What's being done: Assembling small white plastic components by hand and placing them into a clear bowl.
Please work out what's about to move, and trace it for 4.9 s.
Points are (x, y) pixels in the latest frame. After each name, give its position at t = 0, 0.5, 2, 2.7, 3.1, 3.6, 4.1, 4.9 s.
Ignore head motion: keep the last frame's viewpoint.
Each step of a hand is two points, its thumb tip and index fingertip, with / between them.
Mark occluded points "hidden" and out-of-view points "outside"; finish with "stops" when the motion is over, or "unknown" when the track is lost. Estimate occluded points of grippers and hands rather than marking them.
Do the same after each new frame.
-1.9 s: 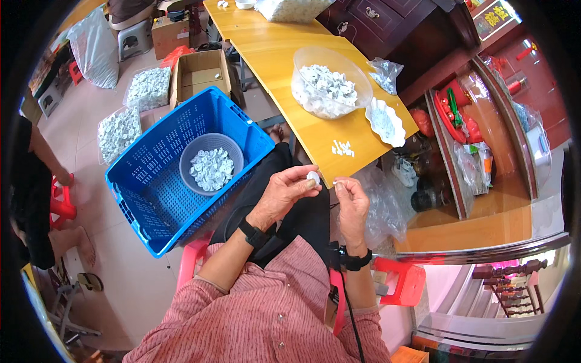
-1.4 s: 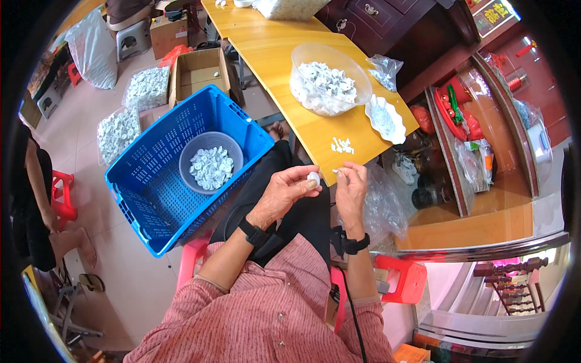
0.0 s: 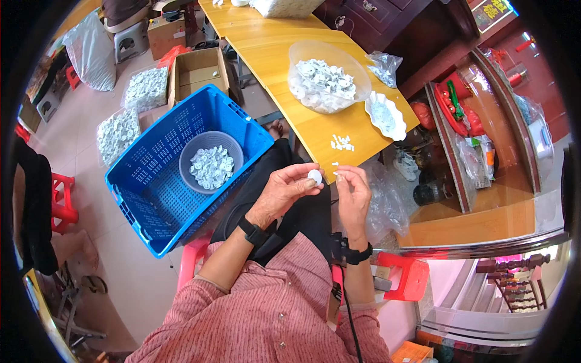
left hand: (312, 180)/(318, 166) (315, 188)/(319, 170) (318, 196)/(321, 176) (317, 193)/(319, 173) (316, 195)/(320, 174) stops
right hand: (341, 176)/(341, 175) (327, 184)/(330, 184) (323, 186)/(325, 185) (326, 186)/(327, 182) (325, 185)/(329, 184) (327, 186)/(330, 186) (325, 189)/(327, 187) (324, 187)/(326, 181)

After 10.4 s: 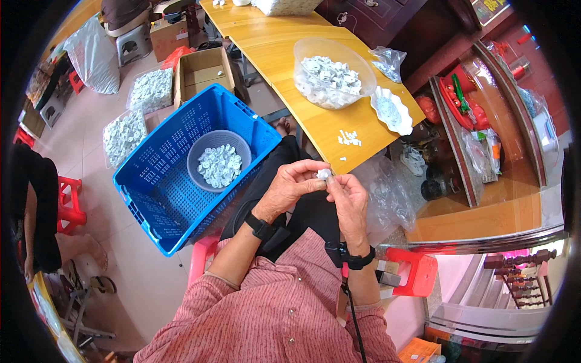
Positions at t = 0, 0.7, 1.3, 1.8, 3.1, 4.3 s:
left hand: (322, 182)/(327, 166) (260, 142)/(264, 140) (252, 128)/(250, 124) (347, 93)/(347, 82) (363, 98)/(339, 100) (354, 123)/(358, 114)
right hand: (330, 180)/(329, 181) (343, 173)/(343, 175) (336, 171)/(346, 161) (331, 178)/(336, 169) (342, 174)/(345, 173) (349, 174)/(348, 171)

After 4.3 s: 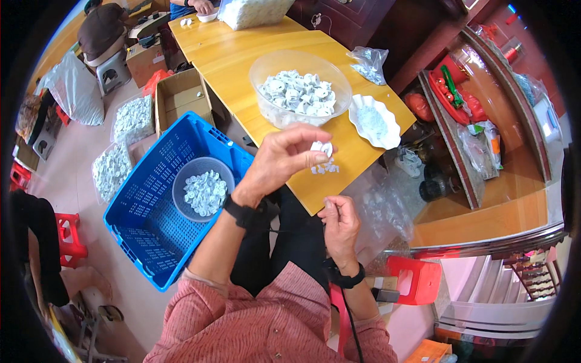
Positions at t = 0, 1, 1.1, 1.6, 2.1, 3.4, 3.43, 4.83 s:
round white plastic component: (321, 150) (301, 200) (303, 201) (303, 204) (299, 202) (284, 192) (278, 189) hidden
left hand: (321, 154)/(326, 139) (287, 196)/(299, 189) (289, 197)/(300, 189) (297, 204)/(304, 196) (289, 199)/(297, 191) (274, 187)/(283, 181) (268, 183)/(277, 177) (290, 102)/(291, 98)
right hand: (327, 203)/(326, 200) (313, 208)/(318, 204) (311, 209)/(317, 205) (309, 209)/(314, 208) (308, 210)/(312, 204) (305, 205)/(308, 203) (306, 205)/(309, 203) (325, 191)/(328, 191)

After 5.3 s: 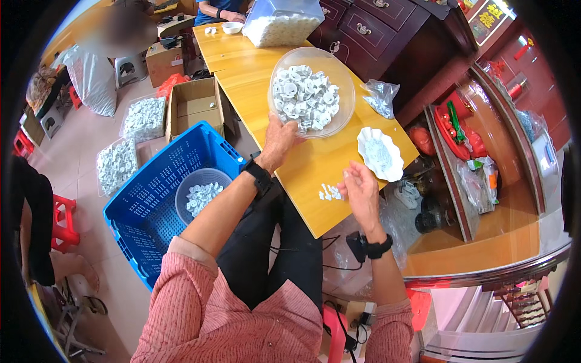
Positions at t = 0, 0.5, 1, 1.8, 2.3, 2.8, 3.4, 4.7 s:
clear plastic bowl of white parts: (311, 93) (316, 90) (316, 88) (322, 92) stops
left hand: (295, 124)/(290, 112) (298, 118)/(279, 103) (296, 109)/(272, 96) (302, 113)/(278, 93) (305, 116)/(281, 93) (299, 117)/(278, 97) (301, 120)/(278, 95) (295, 121)/(279, 94)
right hand: (347, 173)/(349, 165) (315, 135)/(350, 113) (310, 135)/(348, 109) (306, 135)/(334, 112) (309, 139)/(341, 116) (311, 143)/(337, 121) (314, 147)/(346, 126) (323, 162)/(351, 135)

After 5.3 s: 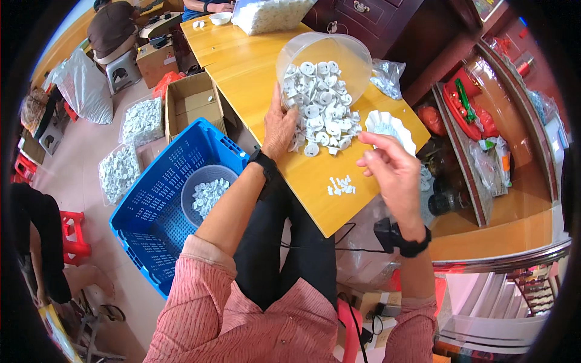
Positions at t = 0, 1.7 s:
clear plastic bowl of white parts: (323, 77) (303, 85)
left hand: (295, 109)/(278, 84) (265, 128)/(265, 123)

